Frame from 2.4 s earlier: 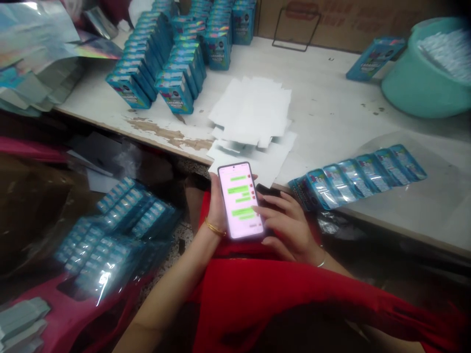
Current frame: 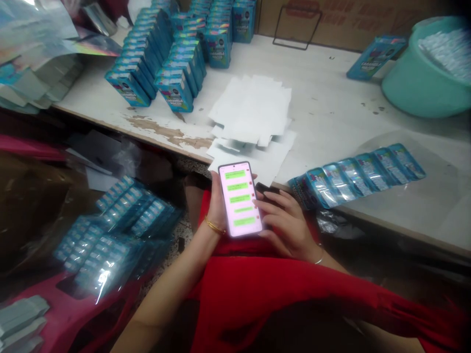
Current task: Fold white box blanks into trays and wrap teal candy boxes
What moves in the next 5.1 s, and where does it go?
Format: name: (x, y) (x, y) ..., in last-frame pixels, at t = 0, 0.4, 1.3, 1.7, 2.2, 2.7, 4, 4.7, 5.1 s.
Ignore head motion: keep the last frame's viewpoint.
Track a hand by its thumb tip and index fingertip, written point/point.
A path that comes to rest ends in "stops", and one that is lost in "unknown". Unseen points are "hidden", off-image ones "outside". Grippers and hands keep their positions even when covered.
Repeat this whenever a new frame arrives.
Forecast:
right hand: (261, 232)/(260, 226) (259, 231)/(259, 227) (261, 230)/(261, 225) (258, 236)/(258, 226) (260, 233)/(258, 223) (264, 233)/(262, 228) (259, 240)/(259, 231) (258, 229)/(257, 217) (261, 242)/(259, 229)

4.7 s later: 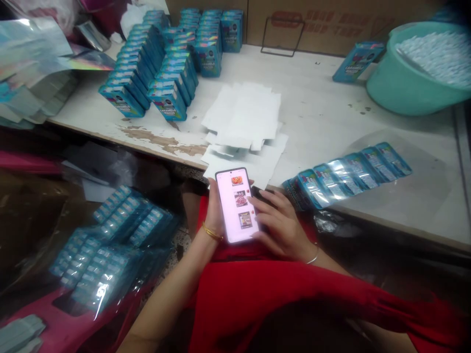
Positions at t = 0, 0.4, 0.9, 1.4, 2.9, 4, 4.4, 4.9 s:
right hand: (253, 234)/(252, 222) (256, 247)/(255, 234) (254, 231)/(255, 224) (255, 246)/(256, 234) (258, 233)/(257, 227) (257, 235)/(258, 228) (254, 230)/(256, 223) (255, 245)/(256, 233)

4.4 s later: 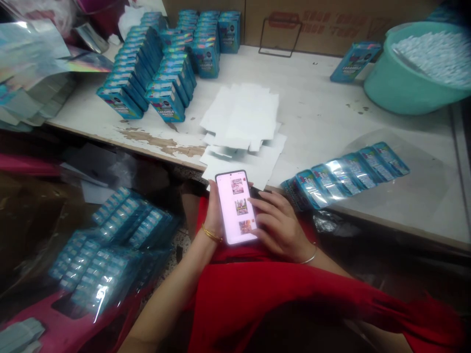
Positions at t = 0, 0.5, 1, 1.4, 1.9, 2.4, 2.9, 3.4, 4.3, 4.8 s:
smartphone: (237, 208) (237, 208) (237, 208) (237, 208) (237, 208) (237, 208) (237, 209) (238, 208) (235, 190) (239, 176)
left hand: (209, 181)/(251, 184) (209, 182)/(251, 185) (211, 181)/(251, 184) (210, 181)/(250, 183) (210, 181)/(249, 184) (211, 182)/(250, 183) (210, 182)/(251, 185) (212, 182)/(251, 184) (203, 159)/(249, 165) (202, 132)/(258, 146)
right hand: (252, 231)/(254, 224) (253, 246)/(254, 234) (254, 231)/(256, 224) (251, 235)/(250, 226) (255, 231)/(255, 225) (250, 233)/(248, 225) (256, 231)/(257, 226) (250, 231)/(248, 221) (243, 192)/(237, 209) (248, 202)/(234, 190)

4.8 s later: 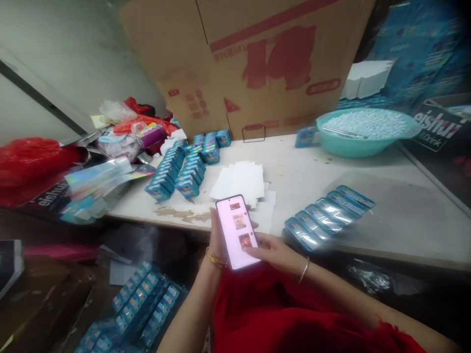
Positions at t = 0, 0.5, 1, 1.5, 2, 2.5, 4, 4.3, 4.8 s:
smartphone: (238, 232) (242, 221) (242, 210) (242, 210) (239, 215) (240, 216) stops
left hand: (212, 208)/(249, 208) (213, 194)/(255, 196) (212, 183)/(255, 184) (212, 185)/(254, 185) (211, 189)/(252, 189) (213, 190)/(253, 191) (215, 192)/(255, 193) stops
right hand: (244, 251)/(238, 244) (251, 249)/(241, 234) (246, 236)/(241, 224) (245, 226)/(244, 226) (242, 234)/(239, 227) (244, 239)/(241, 230) (247, 242)/(243, 232) (248, 239)/(243, 232) (248, 236)/(244, 230)

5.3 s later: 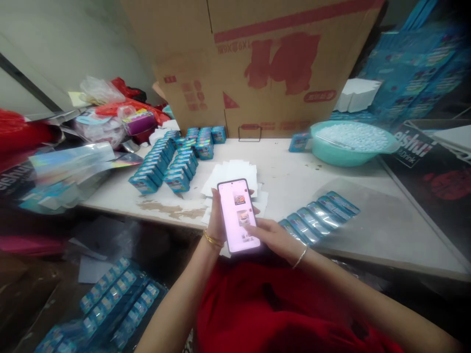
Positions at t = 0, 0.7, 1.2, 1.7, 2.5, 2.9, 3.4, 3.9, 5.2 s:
right hand: (244, 226)/(238, 231) (244, 228)/(240, 231) (244, 229)/(240, 231) (245, 231)/(241, 231) (243, 244)/(238, 236) (244, 246)/(239, 238) (243, 247)/(238, 237) (244, 243)/(237, 237) (246, 236)/(241, 239)

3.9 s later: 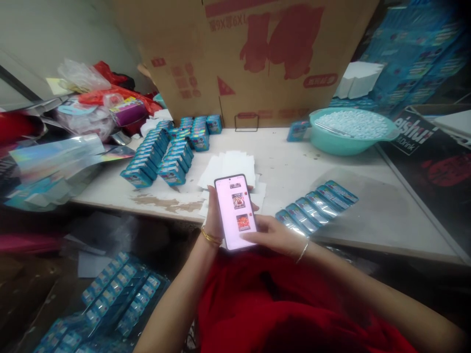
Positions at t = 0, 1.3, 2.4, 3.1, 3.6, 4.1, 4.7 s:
right hand: (241, 235)/(235, 229) (244, 228)/(239, 231) (243, 228)/(237, 231) (243, 239)/(237, 232) (245, 220)/(239, 233) (244, 245)/(237, 234) (246, 227)/(238, 238)

